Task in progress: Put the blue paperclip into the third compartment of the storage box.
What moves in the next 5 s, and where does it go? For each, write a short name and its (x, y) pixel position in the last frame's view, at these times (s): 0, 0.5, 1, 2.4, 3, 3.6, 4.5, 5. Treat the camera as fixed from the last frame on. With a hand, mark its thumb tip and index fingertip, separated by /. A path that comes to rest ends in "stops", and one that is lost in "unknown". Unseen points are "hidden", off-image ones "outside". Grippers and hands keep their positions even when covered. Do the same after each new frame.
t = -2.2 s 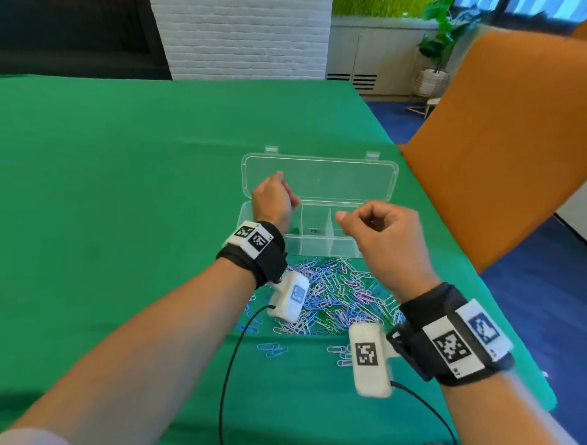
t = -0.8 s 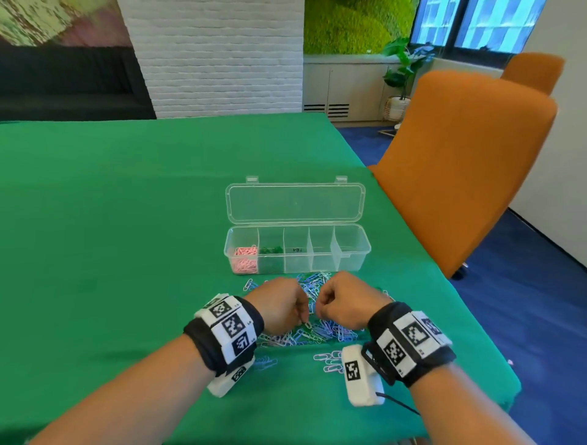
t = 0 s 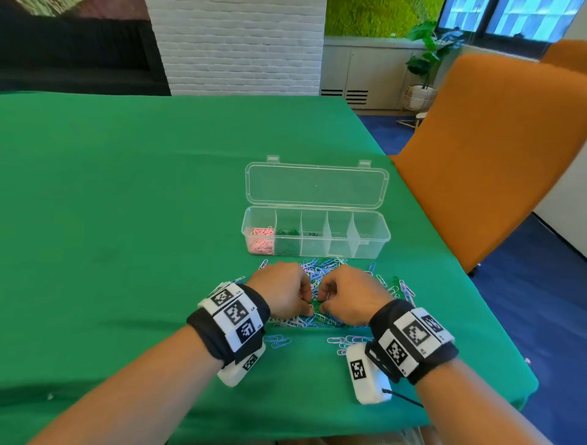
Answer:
first bunch of green paperclips: (316, 305) hidden hidden (287, 279) (292, 278) (276, 267) (303, 290) hidden
left hand: (315, 310)/(309, 303) (317, 306)/(307, 304) (307, 300)/(306, 301) (292, 262)/(289, 271) (288, 263)/(305, 266) (275, 257)/(283, 266) (305, 269)/(310, 281) (319, 315)/(323, 319)
right hand: (321, 306)/(318, 303) (324, 310)/(322, 308) (325, 308)/(321, 304) (307, 303)/(313, 306) (324, 287)/(328, 294) (313, 308)/(324, 308) (324, 273)/(329, 279) (346, 330)/(347, 328)

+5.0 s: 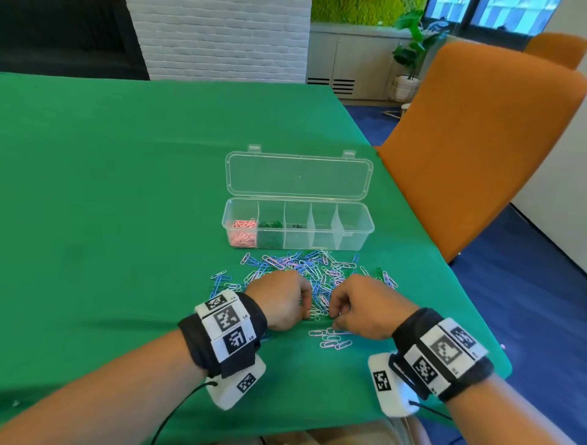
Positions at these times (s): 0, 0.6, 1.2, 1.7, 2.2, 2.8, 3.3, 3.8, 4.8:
left hand: (303, 308)/(307, 312) (298, 308)/(300, 308) (289, 302)/(295, 312) (295, 291)/(291, 296) (286, 270)/(282, 293) (285, 265)/(280, 281) (275, 262)/(287, 277) (274, 252)/(279, 265) (298, 297)/(301, 297)
right hand: (330, 322)/(332, 320) (333, 298)/(333, 306) (319, 315)/(319, 318) (314, 313)/(316, 318) (314, 308)/(320, 314) (295, 303)/(293, 309) (291, 310)/(300, 309) (306, 287)/(313, 290) (311, 227)/(308, 224)

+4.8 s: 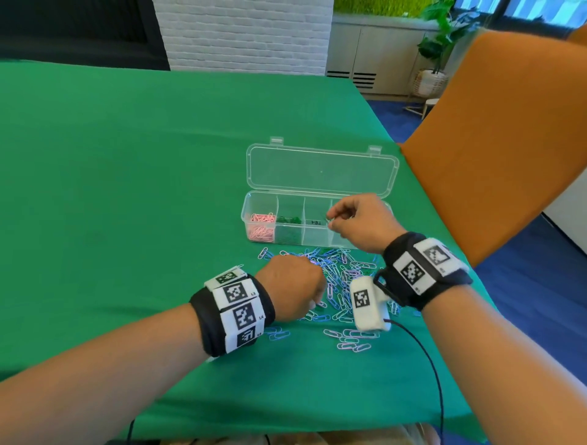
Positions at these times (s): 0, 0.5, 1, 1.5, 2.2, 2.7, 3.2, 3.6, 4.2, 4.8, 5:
left hand: (316, 295)/(319, 296) (317, 302)/(320, 298) (316, 280)/(308, 289) (280, 191)/(277, 183) (257, 145)/(301, 168) (278, 154)/(298, 160) (390, 273)/(396, 277) (366, 275)/(362, 275) (369, 273)/(361, 270) (382, 281)/(382, 288) (384, 270)/(391, 280)
right hand: (331, 224)/(328, 221) (319, 201)/(324, 208) (328, 265)/(337, 274) (332, 254)/(339, 263) (328, 259)/(335, 269) (390, 220)/(391, 228) (409, 267)/(417, 276) (391, 276)/(405, 280) (391, 280)/(391, 278) (408, 305)/(406, 301) (400, 299)/(406, 297)

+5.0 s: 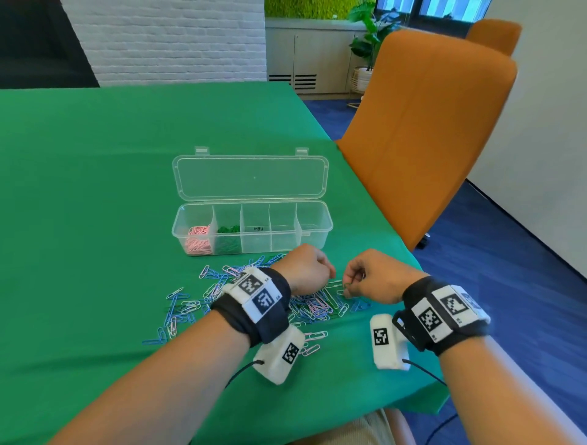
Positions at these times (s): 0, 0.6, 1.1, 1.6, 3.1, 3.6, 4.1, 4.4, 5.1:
second bunch of green paperclips: hidden hidden (297, 271) (306, 270) hidden hidden (285, 291) hidden hidden
left hand: (326, 268)/(334, 277) (328, 273)/(322, 279) (316, 251)/(311, 263) (311, 256)/(315, 258) (320, 317)/(316, 307) (297, 305)/(291, 304) (294, 258)/(303, 271) (296, 243)/(291, 267) (291, 309)/(293, 295)
right hand: (344, 294)/(348, 291) (328, 280)/(337, 276) (320, 253)/(327, 261) (306, 246)/(315, 253) (326, 314)/(330, 307) (327, 314)/(328, 316) (295, 258)/(307, 265) (310, 282)/(313, 287) (323, 292)/(325, 293)

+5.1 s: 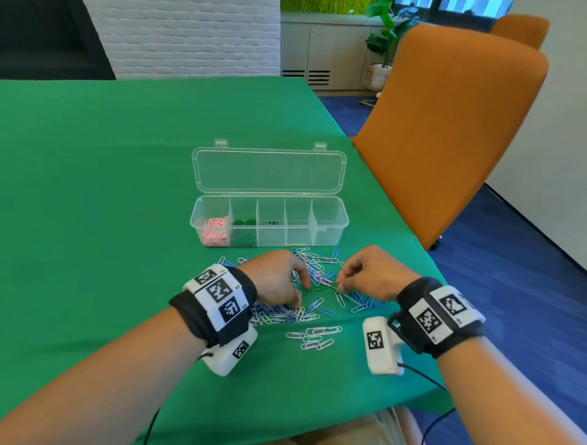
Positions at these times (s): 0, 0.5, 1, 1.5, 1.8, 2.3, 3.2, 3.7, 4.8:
second bunch of green paperclips: hidden hidden (285, 239) hidden hidden hidden (247, 276) hidden hidden
left hand: (305, 303)/(308, 289) (309, 286)/(299, 289) (290, 231)/(285, 234) (275, 238)/(261, 245) (296, 264)/(283, 271) (294, 280)/(280, 283) (266, 263)/(266, 269) (286, 257)/(283, 276) (275, 262)/(273, 272)
right hand: (338, 287)/(340, 288) (338, 278)/(340, 281) (301, 237)/(308, 243) (296, 258)/(304, 267) (313, 278)/(315, 281) (312, 282)/(314, 281) (271, 264)/(275, 262) (290, 267)/(296, 264) (294, 272)/(294, 276)

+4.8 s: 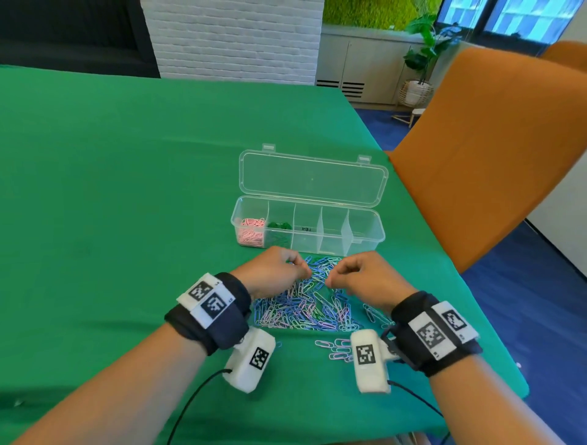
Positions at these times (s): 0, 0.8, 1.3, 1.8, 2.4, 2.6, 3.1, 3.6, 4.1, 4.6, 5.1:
second bunch of green paperclips: hidden hidden (296, 297) hidden hidden hidden hidden hidden hidden (265, 270) (266, 272)
left hand: (311, 268)/(307, 278) (306, 266)/(294, 278) (313, 265)/(315, 290) (310, 244)/(305, 265) (280, 277)/(279, 276) (287, 276)/(283, 277) (286, 282)/(286, 283) (283, 278)/(277, 288) (291, 279)/(281, 289) (276, 266)/(270, 262) (280, 252)/(277, 259)
right hand: (328, 280)/(328, 285) (321, 318)/(322, 317) (315, 270)/(316, 272) (351, 286)/(352, 285) (320, 279)/(316, 268) (304, 272)/(303, 276) (316, 289)/(316, 286) (291, 290)/(303, 289) (304, 280)/(304, 279) (310, 284)/(309, 283) (297, 248)/(301, 255)

